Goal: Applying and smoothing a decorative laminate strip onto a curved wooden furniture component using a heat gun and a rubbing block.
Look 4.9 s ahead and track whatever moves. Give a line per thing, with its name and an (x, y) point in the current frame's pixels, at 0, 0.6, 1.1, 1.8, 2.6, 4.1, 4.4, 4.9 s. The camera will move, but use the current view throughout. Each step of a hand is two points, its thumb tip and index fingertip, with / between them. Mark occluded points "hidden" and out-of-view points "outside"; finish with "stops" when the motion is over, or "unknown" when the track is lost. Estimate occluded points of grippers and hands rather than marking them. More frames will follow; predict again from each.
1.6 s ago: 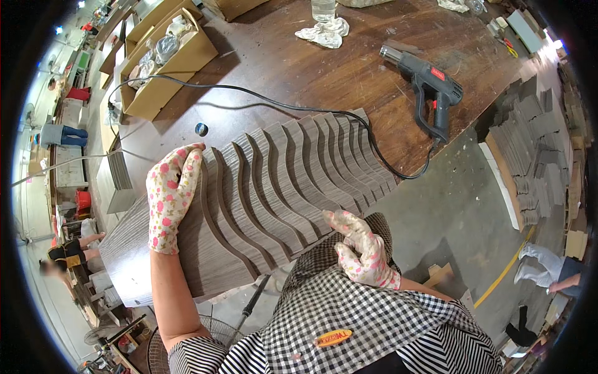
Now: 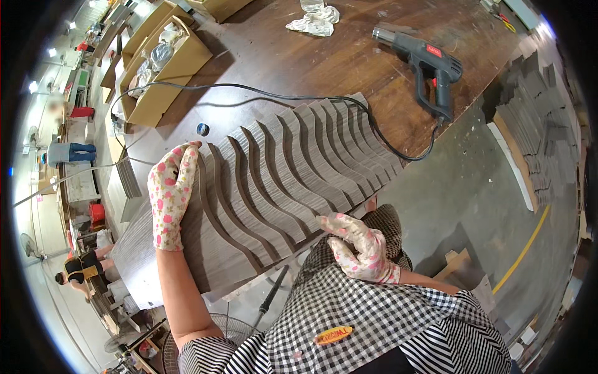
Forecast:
dark grey heat gun: (428, 58) (428, 58) (428, 58) (428, 58) (428, 58) (424, 56) (441, 62) (384, 151)
right hand: (331, 242)/(334, 214) (310, 237)/(307, 206) (318, 236)/(328, 209) (319, 251)/(325, 234) (328, 232)/(335, 216) (430, 86)/(438, 85) (441, 99)/(443, 88) (412, 156)/(416, 140)

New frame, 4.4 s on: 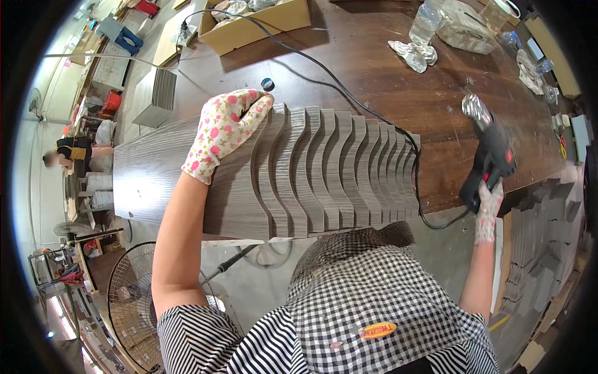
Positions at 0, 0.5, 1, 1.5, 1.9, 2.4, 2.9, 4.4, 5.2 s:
dark grey heat gun: (494, 150) (420, 192) (422, 194) (420, 197) (419, 200) (419, 200) (420, 202) (481, 139) (481, 139)
right hand: (476, 177)/(482, 169) (433, 211)/(442, 199) (435, 213)/(448, 201) (432, 217)/(445, 207) (434, 220)/(446, 212) (435, 219)/(448, 211) (435, 223)/(448, 213) (329, 233)/(338, 217) (321, 233)/(328, 210)

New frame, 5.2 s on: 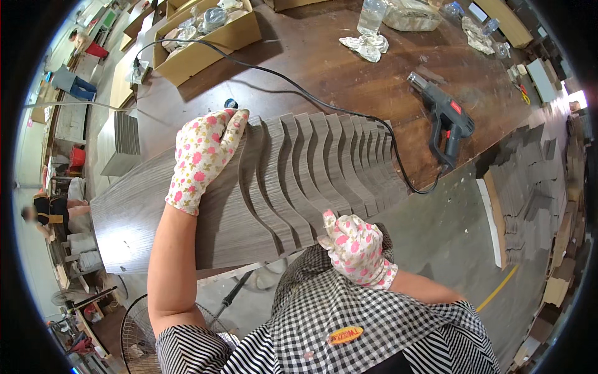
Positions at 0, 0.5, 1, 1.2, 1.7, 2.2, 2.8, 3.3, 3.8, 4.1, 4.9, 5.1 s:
left hand: (245, 115)/(238, 122) (233, 118)/(230, 120) (220, 116)/(222, 116) (215, 114)/(219, 115) (207, 120)/(210, 119) (203, 121)/(207, 121) (209, 134)/(216, 127) (207, 130)/(211, 129) (214, 125)/(222, 128) (219, 124)/(229, 126) (245, 134)/(248, 133) (245, 137)/(248, 134)
right hand: (321, 238)/(323, 214) (320, 243)/(321, 224) (307, 253)/(313, 221) (311, 254)/(313, 223) (303, 258)/(304, 244) (314, 268)/(307, 256) (336, 268)/(323, 261) (357, 268)/(335, 268) (365, 264)/(331, 262) (365, 257)/(337, 255) (290, 144)/(291, 109) (283, 138)/(282, 128)

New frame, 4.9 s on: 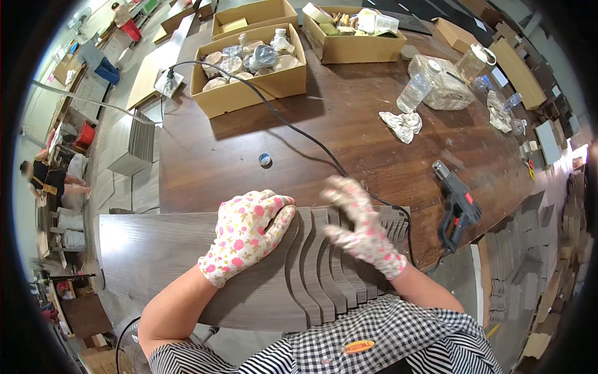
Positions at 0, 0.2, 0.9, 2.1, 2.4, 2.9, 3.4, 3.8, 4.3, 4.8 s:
dark grey heat gun: (460, 196) (460, 196) (460, 196) (511, 166) (487, 142) (428, 124) (357, 48) (353, 57) (371, 64) (371, 64)
left hand: (288, 211)/(288, 206) (288, 213)/(288, 207) (277, 213)/(281, 207) (257, 199)/(261, 197) (208, 199)/(209, 198) (213, 200)/(214, 202) (233, 203)/(230, 206) (230, 205)/(227, 208) (224, 193)/(220, 198) (304, 134)/(296, 120)
right hand: (326, 225)/(332, 191) (319, 216)/(318, 204) (428, 205)/(432, 195) (494, 180)/(489, 180) (475, 171)/(477, 167) (429, 159)/(435, 152) (349, 75)/(361, 75) (343, 86)/(354, 83) (384, 124)/(382, 114) (475, 141)/(474, 134)

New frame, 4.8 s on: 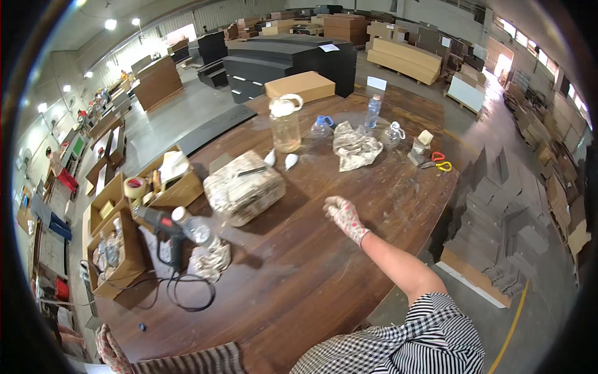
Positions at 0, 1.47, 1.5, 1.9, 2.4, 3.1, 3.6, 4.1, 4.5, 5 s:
crumpled white rag: (210, 260) (210, 260) (210, 260) (210, 260) (210, 260) outside (124, 328) (111, 333) (132, 301) (151, 310)
cream rubbing block: (424, 139) (338, 157) (323, 171) (226, 269) (212, 295) (183, 366) outside (239, 371) outside outside
left hand: (105, 334)/(103, 326) (470, 203)/(458, 182) (470, 201)/(458, 180) (413, 369)/(426, 339) outside unknown
right hand: (328, 208)/(325, 200) (332, 171)/(330, 159) (323, 179)/(319, 167) (235, 273)/(220, 257) (220, 293)/(211, 279) (199, 367)/(181, 336) outside/(186, 356) outside/(249, 353) outside/(191, 362) outside/(169, 365)

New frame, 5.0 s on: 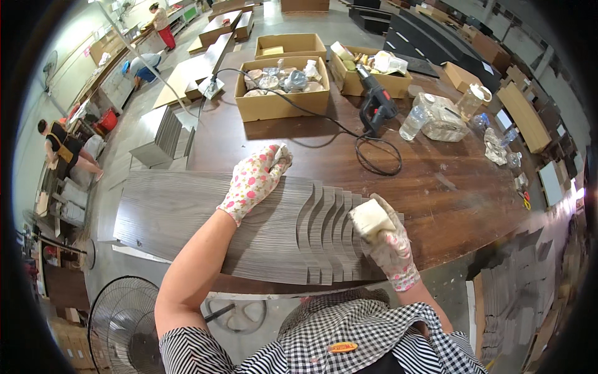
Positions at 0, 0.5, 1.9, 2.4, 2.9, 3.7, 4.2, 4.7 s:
crumpled white rag: (281, 157) (281, 163) (284, 157) (283, 154) (278, 164) (265, 168) (273, 159) (274, 150)
cream rubbing block: (370, 220) (308, 248) (326, 285) (326, 282) (341, 206) (339, 204) (334, 253) (359, 289)
right hand: (390, 230)/(372, 201) (310, 262)/(310, 225) (327, 299)/(324, 260) (328, 298)/(325, 262) (333, 222)/(350, 190) (331, 222)/(349, 189) (335, 269)/(333, 233) (361, 305)/(354, 268)

